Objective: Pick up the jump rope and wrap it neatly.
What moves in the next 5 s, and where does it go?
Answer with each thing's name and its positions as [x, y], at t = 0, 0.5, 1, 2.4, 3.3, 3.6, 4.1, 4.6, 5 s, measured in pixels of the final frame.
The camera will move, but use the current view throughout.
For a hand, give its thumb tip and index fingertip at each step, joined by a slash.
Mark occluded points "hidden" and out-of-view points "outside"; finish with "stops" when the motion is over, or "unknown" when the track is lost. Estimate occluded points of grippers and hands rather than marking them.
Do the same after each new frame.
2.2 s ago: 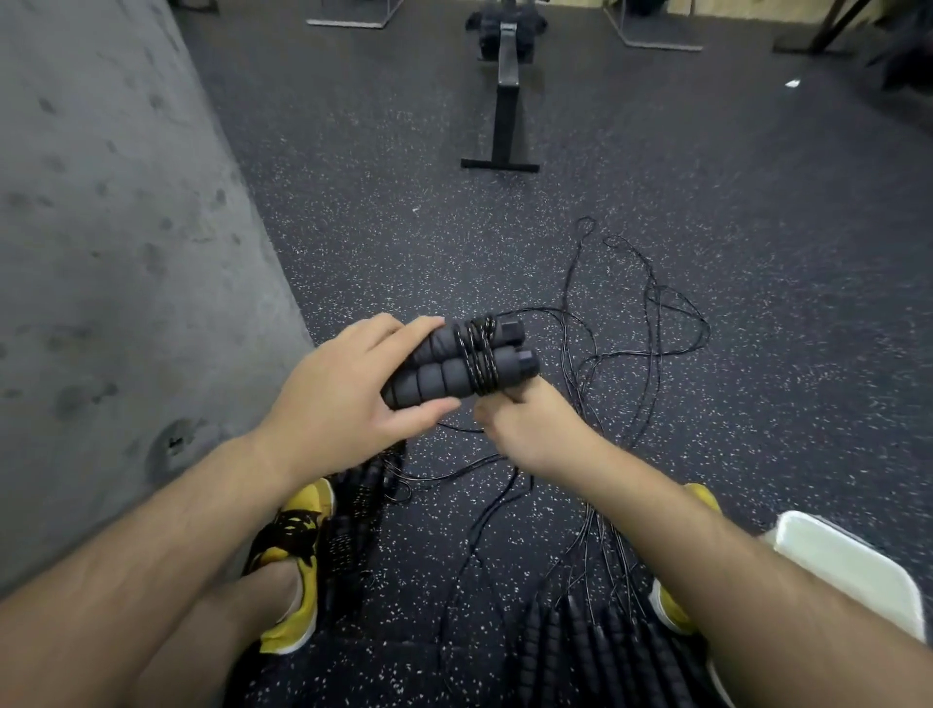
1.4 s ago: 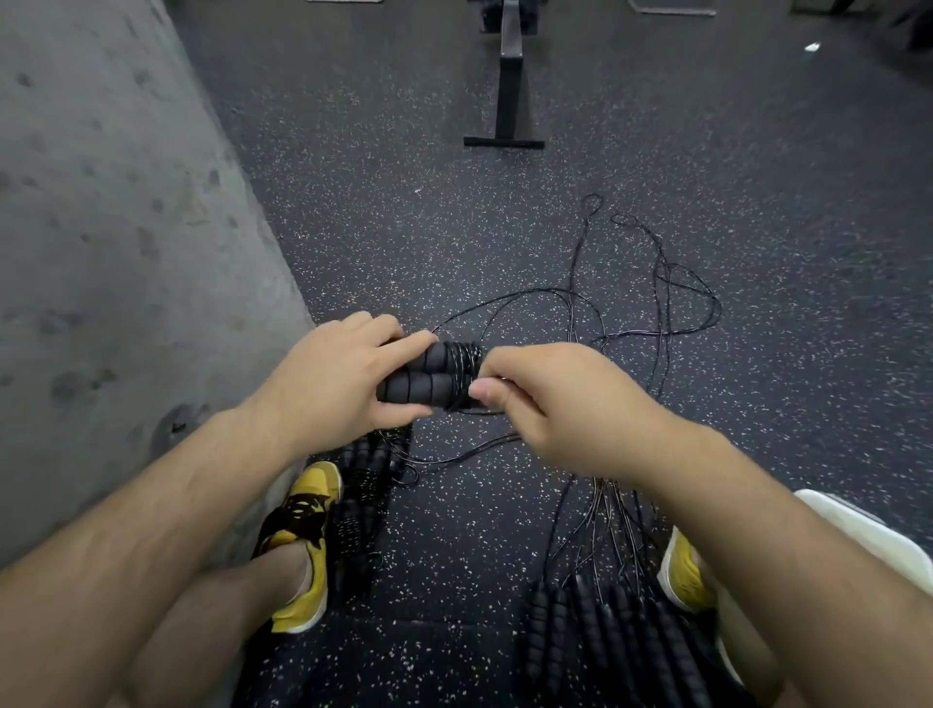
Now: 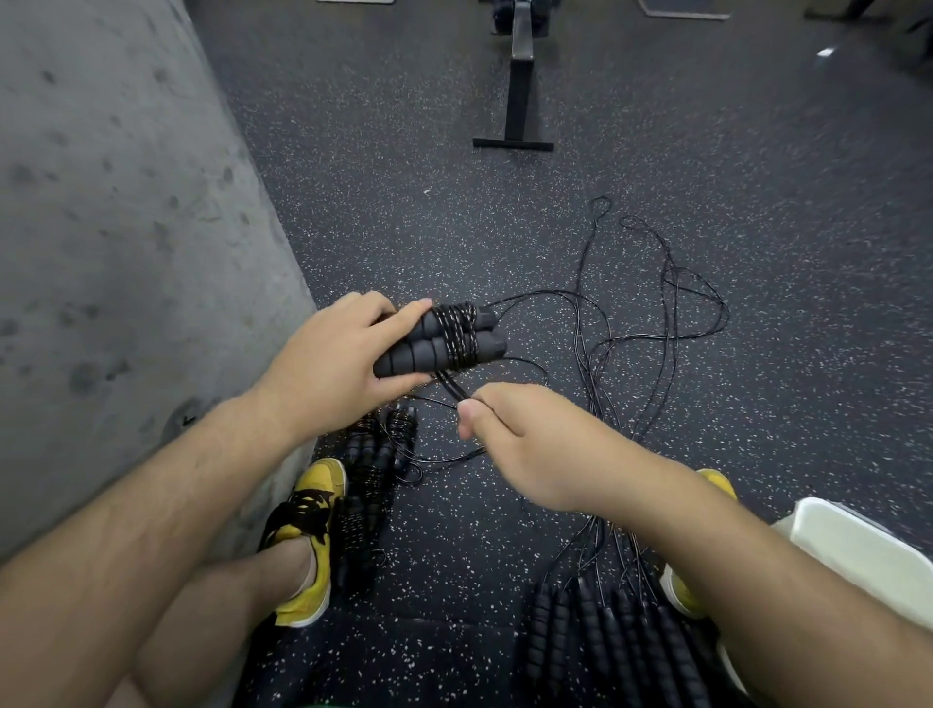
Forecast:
black jump rope with foam handles: [445, 339] [507, 431] [501, 368] [497, 381] [508, 434] [506, 380] [416, 290] [430, 289] [417, 292]
left hand: [428, 376]/[424, 301] [483, 461]/[500, 384] [475, 419]/[465, 325] [461, 435]/[462, 353] [468, 469]/[478, 404] [487, 442]/[471, 353] [426, 327]/[390, 248] [432, 325]/[436, 257] [405, 301]/[413, 239]
right hand: [463, 400]/[467, 441] [532, 343]/[525, 349] [492, 399]/[500, 417] [493, 415]/[474, 419] [505, 354]/[516, 363] [504, 388]/[493, 376] [435, 366]/[430, 335] [433, 362]/[420, 281] [507, 337]/[469, 266]

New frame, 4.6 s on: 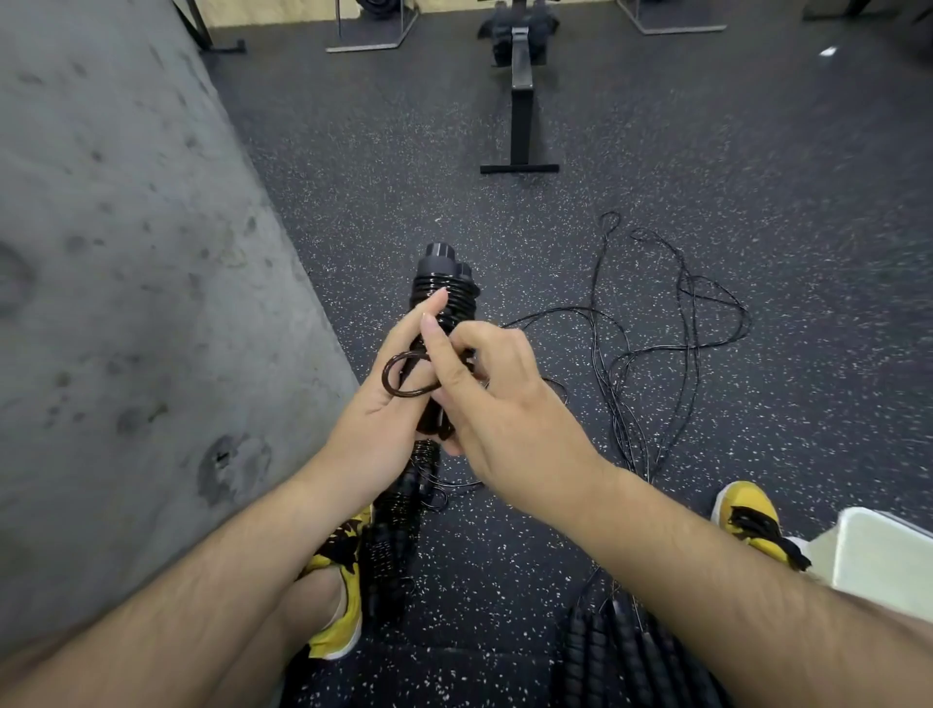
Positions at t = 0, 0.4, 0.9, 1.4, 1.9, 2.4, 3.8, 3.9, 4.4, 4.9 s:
black jump rope with foam handles: [440, 321] [429, 324] [421, 318] [427, 328] [438, 338] [436, 339] [452, 346] [451, 353] [488, 335] [504, 348]
left hand: [444, 355]/[444, 291] [417, 334]/[422, 276] [404, 321]/[413, 264] [418, 336]/[418, 276] [429, 348]/[433, 293] [437, 353]/[429, 291] [451, 374]/[462, 315] [459, 372]/[468, 316] [488, 389]/[509, 321] [493, 426]/[516, 340]
right hand: [447, 390]/[431, 315] [517, 362]/[476, 297] [533, 371]/[487, 321] [466, 384]/[468, 347] [467, 384]/[468, 381] [472, 386]/[455, 362] [452, 374]/[445, 399] [453, 373]/[449, 394] [502, 393]/[516, 390] [505, 413]/[524, 362]

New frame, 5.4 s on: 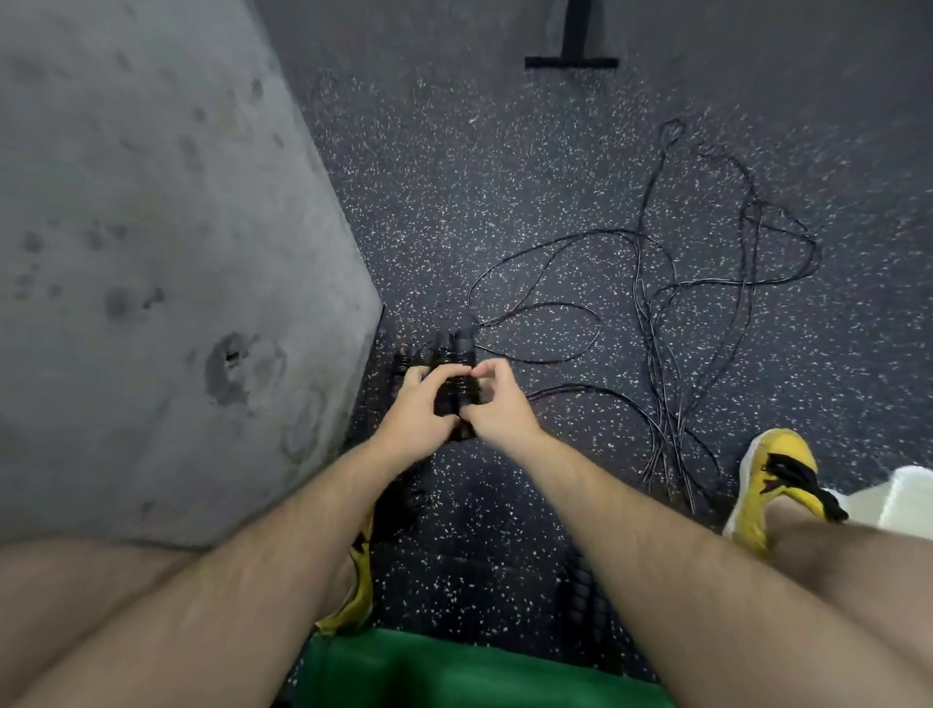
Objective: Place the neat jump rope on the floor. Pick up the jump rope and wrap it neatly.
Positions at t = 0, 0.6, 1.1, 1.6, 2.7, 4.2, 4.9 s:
black jump rope with foam handles: [456, 380] [433, 462] [436, 482] stops
black jump rope with foam handles: [579, 591] [579, 591] [579, 591] [585, 585] [553, 490] [601, 457] [611, 449]
left hand: [454, 422]/[468, 370] [434, 491]/[438, 460] [556, 496]/[564, 477] [598, 533]/[589, 518] [560, 439]/[568, 465] [637, 151]/[655, 175] [669, 210]/[676, 226]
right hand: [472, 412]/[473, 378] [442, 490]/[443, 473] [567, 483]/[558, 476] [617, 534]/[618, 539] [608, 336]/[588, 347] [631, 247]/[609, 237] [692, 267]/[660, 247]

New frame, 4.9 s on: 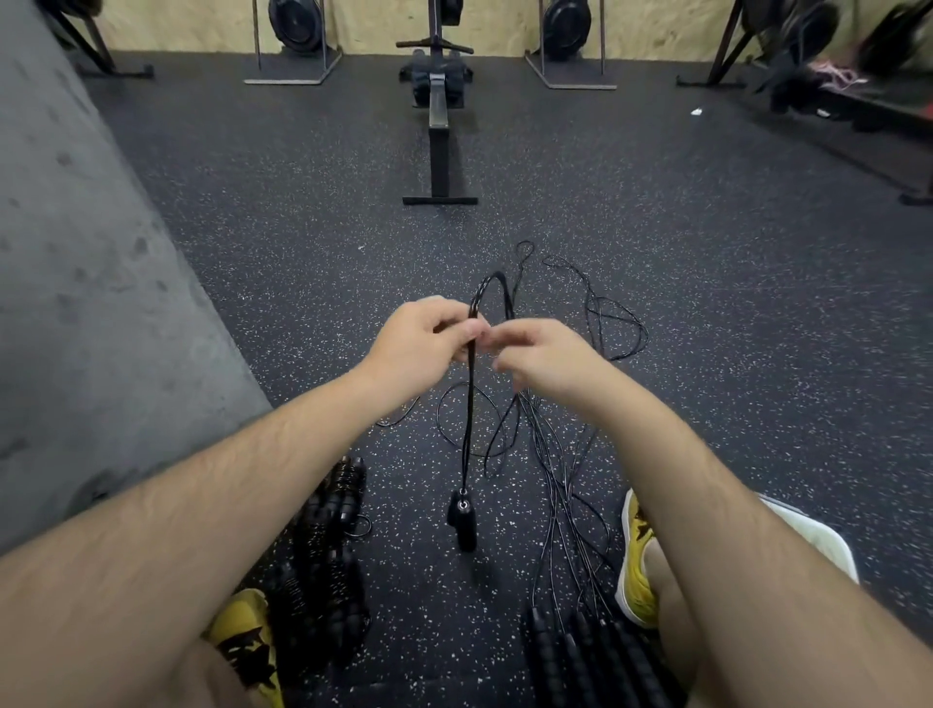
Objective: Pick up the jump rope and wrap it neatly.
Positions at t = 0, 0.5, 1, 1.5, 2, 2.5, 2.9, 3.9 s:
black jump rope with foam handles: [462, 514] [453, 490] [437, 473] [453, 445] [452, 430] [460, 409] [451, 393] [456, 337]
left hand: [474, 326]/[482, 336] [467, 382]/[450, 391] [455, 305]/[467, 308] [458, 355]/[464, 360] [458, 327]/[470, 327] [453, 306]/[461, 309] [405, 273]/[412, 289] [425, 370]/[432, 312]
right hand: [499, 362]/[475, 351] [467, 317]/[465, 333] [437, 367]/[449, 380] [465, 311]/[465, 321] [457, 368]/[467, 372] [429, 389]/[445, 361] [422, 410]/[448, 365] [445, 381]/[478, 293]

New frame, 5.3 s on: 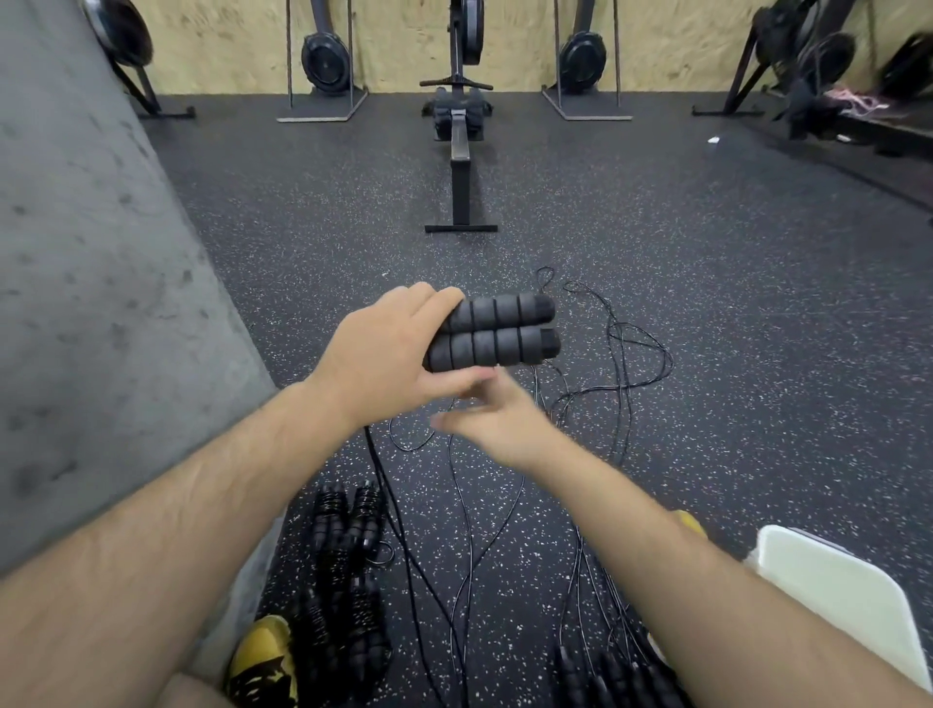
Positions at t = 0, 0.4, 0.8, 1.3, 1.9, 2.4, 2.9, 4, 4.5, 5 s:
black jump rope with foam handles: [484, 331] [453, 349] [444, 371] [457, 362] [458, 363] [460, 380] [501, 377] [495, 411] [495, 377] [450, 354]
left hand: [488, 371]/[455, 302] [452, 385]/[450, 303] [442, 394]/[447, 325] [446, 385]/[445, 316] [443, 388]/[444, 320] [453, 409]/[448, 347] [505, 418]/[495, 346] [490, 443]/[490, 371] [493, 411]/[484, 323] [442, 382]/[428, 320]
right hand: [428, 419]/[444, 370] [396, 412]/[385, 420] [517, 368]/[524, 376] [477, 383]/[501, 382] [495, 365]/[506, 373] [519, 353]/[539, 367] [521, 360]/[528, 372] [547, 345]/[536, 357] [499, 414]/[494, 426] [489, 389]/[502, 419]

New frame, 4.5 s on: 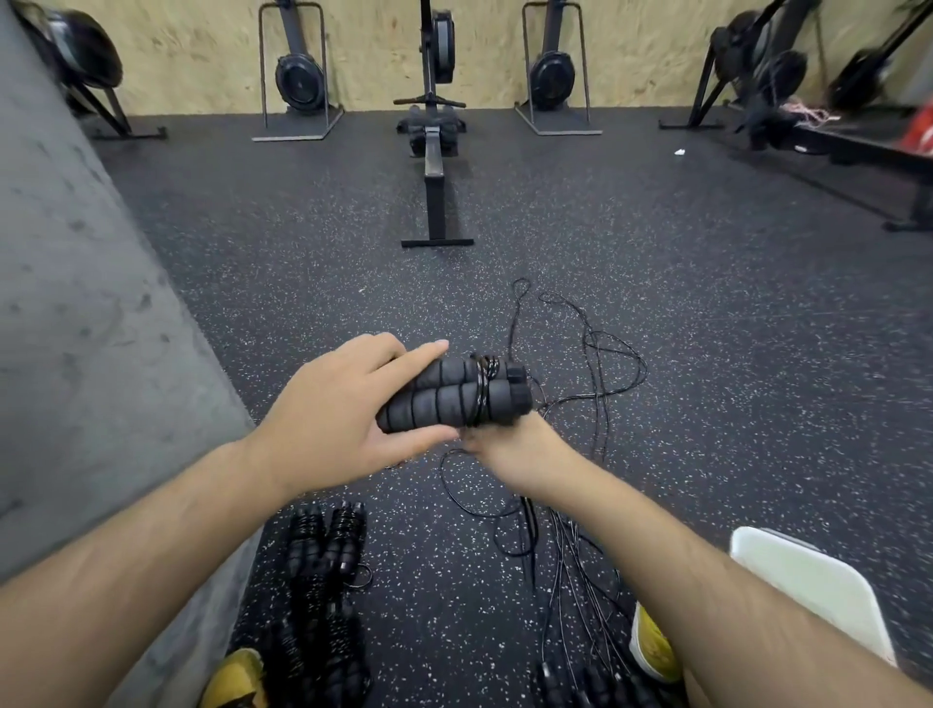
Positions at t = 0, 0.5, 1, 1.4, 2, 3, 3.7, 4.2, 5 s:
black jump rope with foam handles: [455, 394] [409, 373] [446, 437] [459, 430] [402, 369] [457, 395] [413, 398] [466, 454] [399, 397]
left hand: [449, 429]/[441, 341] [403, 401]/[389, 338] [439, 466]/[444, 407] [448, 467]/[459, 374] [393, 396]/[388, 332] [446, 435]/[431, 352] [418, 439]/[397, 355] [454, 500]/[460, 409] [390, 435]/[392, 360]
right hand: [463, 430]/[457, 443] [447, 407]/[462, 436] [481, 377]/[480, 386] [469, 406]/[459, 439] [413, 428]/[415, 456] [468, 422]/[452, 434] [441, 420]/[454, 428] [475, 374]/[479, 385] [412, 431]/[431, 447]

